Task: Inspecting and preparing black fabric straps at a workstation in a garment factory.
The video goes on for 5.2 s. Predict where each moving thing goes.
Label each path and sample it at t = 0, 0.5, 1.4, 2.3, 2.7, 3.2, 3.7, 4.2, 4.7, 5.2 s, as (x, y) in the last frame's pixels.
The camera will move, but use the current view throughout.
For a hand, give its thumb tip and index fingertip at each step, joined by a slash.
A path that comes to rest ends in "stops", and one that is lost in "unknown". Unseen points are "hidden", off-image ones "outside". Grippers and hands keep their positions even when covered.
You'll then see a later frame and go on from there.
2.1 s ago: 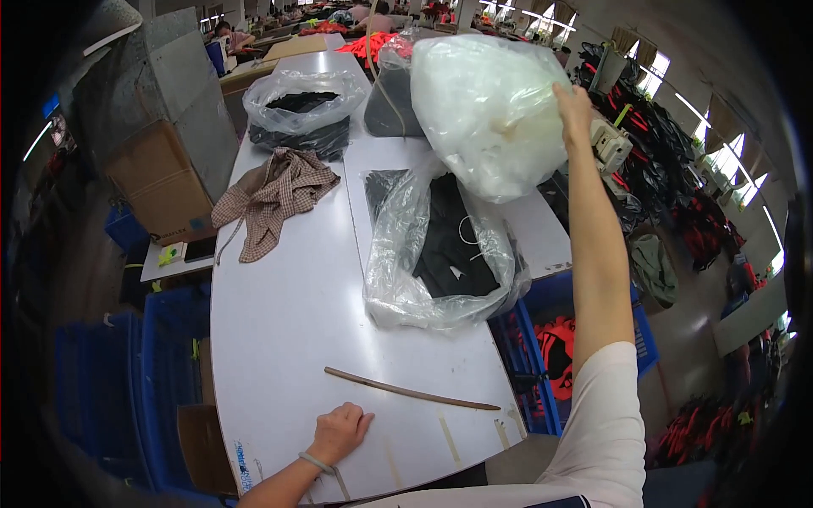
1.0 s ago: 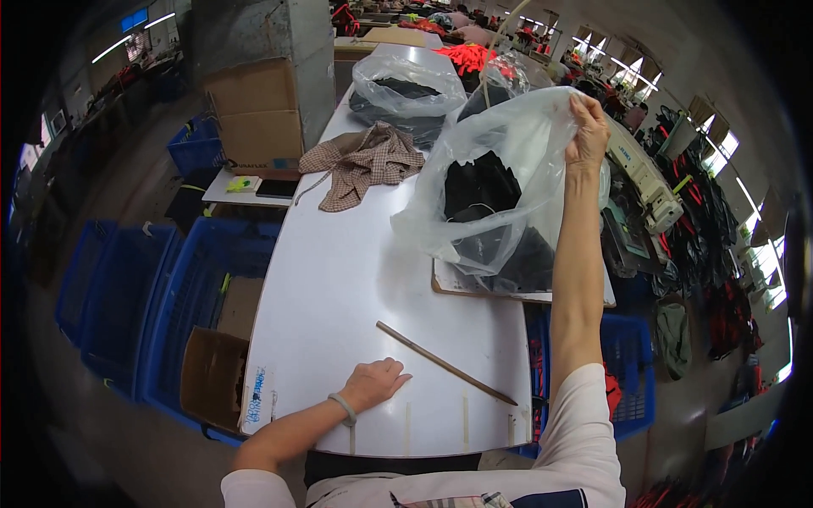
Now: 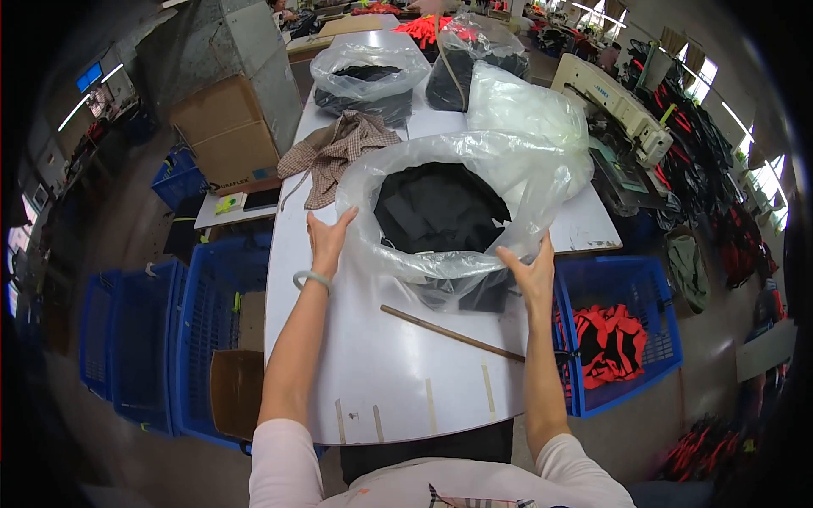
open clear bag of black fabric pieces: (445, 218) (406, 182) (399, 226) (416, 212) (430, 220) (420, 216) (431, 236) (430, 253) (428, 242) (438, 247)
wooden stick: (457, 337) (457, 337) (453, 379) (451, 351) stops
string-tied bundle of black straps: hidden hidden hidden hidden (432, 235) (422, 229) (420, 253) (459, 248) (491, 225) (576, 249)
left hand: (348, 216)/(315, 215) (292, 194)/(281, 178) (314, 304)/(289, 294) (403, 275)/(363, 241) (418, 287)/(392, 252) (373, 259)/(348, 232) (333, 285)/(322, 248) (332, 298)/(308, 261) (415, 213)/(417, 182) (454, 170)/(461, 168)
right hand: (506, 254)/(547, 228) (510, 152)/(510, 146) (455, 373)/(458, 367) (484, 181)/(485, 175) (513, 234)/(528, 213) (438, 261)/(428, 216) (444, 289)/(436, 241) (477, 281)/(489, 254) (505, 266)/(510, 261) (582, 290)/(582, 265)

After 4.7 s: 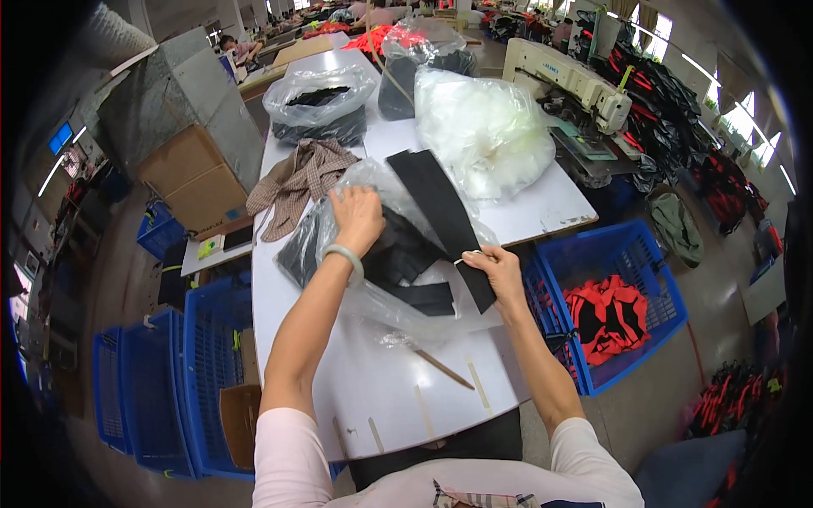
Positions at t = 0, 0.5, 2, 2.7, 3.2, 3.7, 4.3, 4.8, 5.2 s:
open clear bag of black fabric pieces: (387, 251) (400, 255) (398, 276) (396, 285) (399, 284) (397, 281) (394, 268) (387, 275) (391, 278)
wooden stick: (429, 359) (429, 359) (429, 359) (429, 359) (429, 359) (448, 366) (490, 355) stops
string-tied bundle of black straps: (447, 222) (533, 229) (430, 275) (442, 269) (438, 265) (435, 278) stops
small black fabric sleeve: hidden hidden hidden hidden hidden hidden hidden (373, 313) (394, 340)
left hand: (372, 225)/(370, 195) (406, 175)/(414, 172) (393, 167)/(389, 141) (417, 376)/(419, 347) (354, 327)/(348, 308) (378, 339)/(363, 306) (372, 313)/(351, 287) (384, 357)/(372, 331) (382, 368)/(371, 352)
right hand: (469, 260)/(475, 254) (547, 270)/(545, 244) (451, 300)/(466, 293) (472, 297)/(479, 273) (463, 300)/(473, 274) (466, 376)/(471, 370) (513, 363)/(514, 355) (376, 307)/(372, 289) (415, 338)/(422, 317)

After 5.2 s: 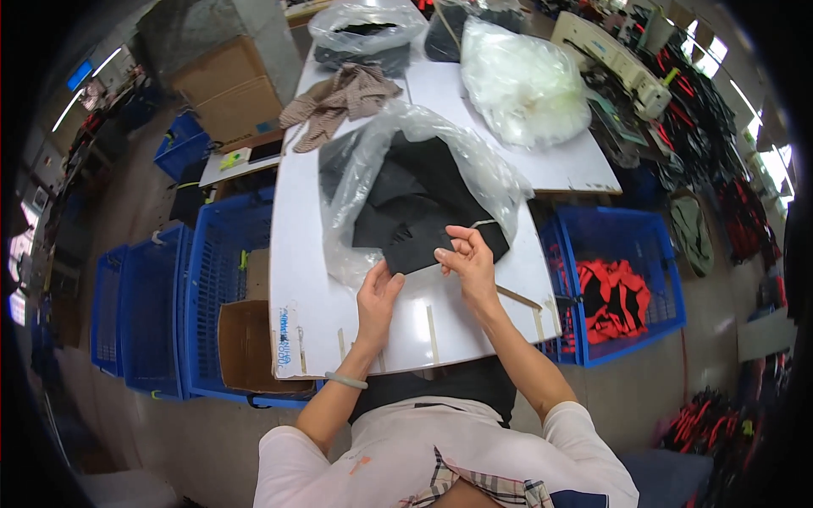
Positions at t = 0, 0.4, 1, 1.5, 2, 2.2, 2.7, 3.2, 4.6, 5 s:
small black fabric sleeve: (417, 251) (434, 280) (455, 289) (491, 308) (579, 319) (592, 323) (578, 332) (571, 328) (594, 288) (586, 271)
left hand: (400, 280)/(391, 262) (422, 280)/(434, 277) (438, 294)/(439, 283) (487, 302)/(489, 302) (559, 330)/(575, 313) (572, 332)/(587, 320) (572, 330)/(579, 330) (569, 332)/(567, 334) (581, 311)/(574, 311) (567, 294)/(568, 287)
right hand: (438, 252)/(447, 234) (479, 280)/(466, 273) (483, 291)/(477, 283) (506, 310)/(505, 300) (576, 331)/(586, 328) (583, 334)/(593, 331) (575, 338)/(573, 339) (574, 332)/(570, 344) (571, 310)/(595, 284) (584, 302)/(591, 279)

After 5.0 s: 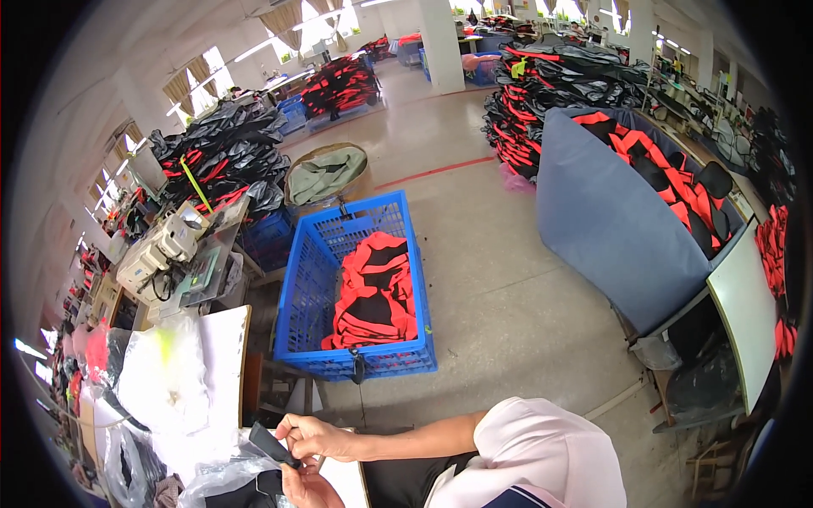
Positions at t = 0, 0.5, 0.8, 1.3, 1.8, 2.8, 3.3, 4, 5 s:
small black fabric sleeve: (272, 446) (264, 463) (261, 478) (283, 495) outside outside outside outside outside
left hand: (290, 468)/(293, 453) (270, 485)/(275, 477) (281, 499)/(283, 499) outside outside outside outside outside outside
right hand: (296, 454)/(281, 437) (286, 475)/(273, 459) (289, 481)/(272, 465) (301, 495)/(287, 478) outside/(283, 502) outside outside outside outside

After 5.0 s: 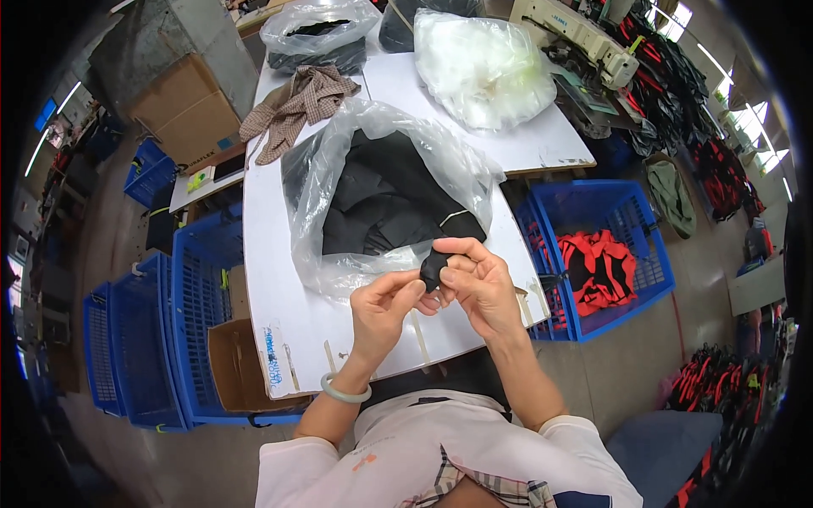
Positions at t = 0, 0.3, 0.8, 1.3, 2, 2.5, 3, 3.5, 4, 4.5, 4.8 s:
small black fabric sleeve: (434, 269) (426, 276) (417, 260) (431, 255) (429, 274) (429, 275) (428, 284) (442, 290) (448, 292) (428, 313) (404, 305)
left hand: (419, 285)/(428, 273) (411, 280)/(410, 280) (407, 269)/(402, 276) (418, 269)/(415, 262) (407, 272)/(426, 266) (415, 288)/(425, 267) (403, 285)/(427, 271) (423, 280)/(429, 266) (416, 273)/(447, 262) (432, 289)/(434, 311) (402, 287)/(422, 308)
right hand: (448, 272)/(440, 244) (435, 284)/(436, 265) (426, 273)/(434, 259) (440, 269)/(453, 277) (452, 281)/(450, 259) (461, 274)/(456, 260) (449, 297)/(444, 285) (460, 301)/(450, 320) (450, 306)/(435, 312) (430, 325)/(422, 326) (414, 319)/(402, 332)

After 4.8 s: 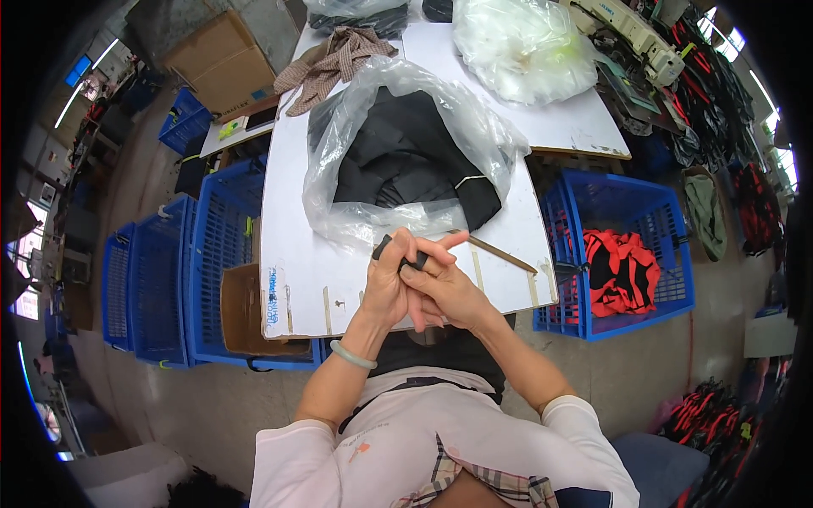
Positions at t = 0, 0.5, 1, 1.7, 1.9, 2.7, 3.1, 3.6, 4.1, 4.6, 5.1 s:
wooden stick: (488, 248) (488, 248) (488, 248) (488, 248) (488, 248) (425, 289) (374, 271) (312, 254) (303, 243) (322, 231) (313, 232)
small black fabric sleeve: (399, 253) (371, 243) (354, 241) (363, 234) (342, 231) (348, 229) (327, 211) (272, 181) (245, 176) (290, 195) (299, 189)
left hand: (397, 232)/(416, 257) (374, 217)/(389, 245) (357, 201)/(363, 226) (388, 221)/(382, 251) (341, 202)/(347, 225) (330, 195)/(345, 220) (341, 193)/(359, 223) (293, 168)/(302, 209) (256, 162)/(284, 197) (326, 188)/(336, 212) (283, 190)/(324, 185)
right hand: (408, 269)/(395, 281) (397, 263)/(397, 258) (388, 275)/(367, 252) (385, 273)/(390, 273) (400, 266)/(401, 257) (507, 347)/(504, 334) (456, 342)/(451, 330) (415, 312)/(407, 303) (422, 298)/(412, 284) (433, 294)/(426, 280) (417, 298)/(396, 301)

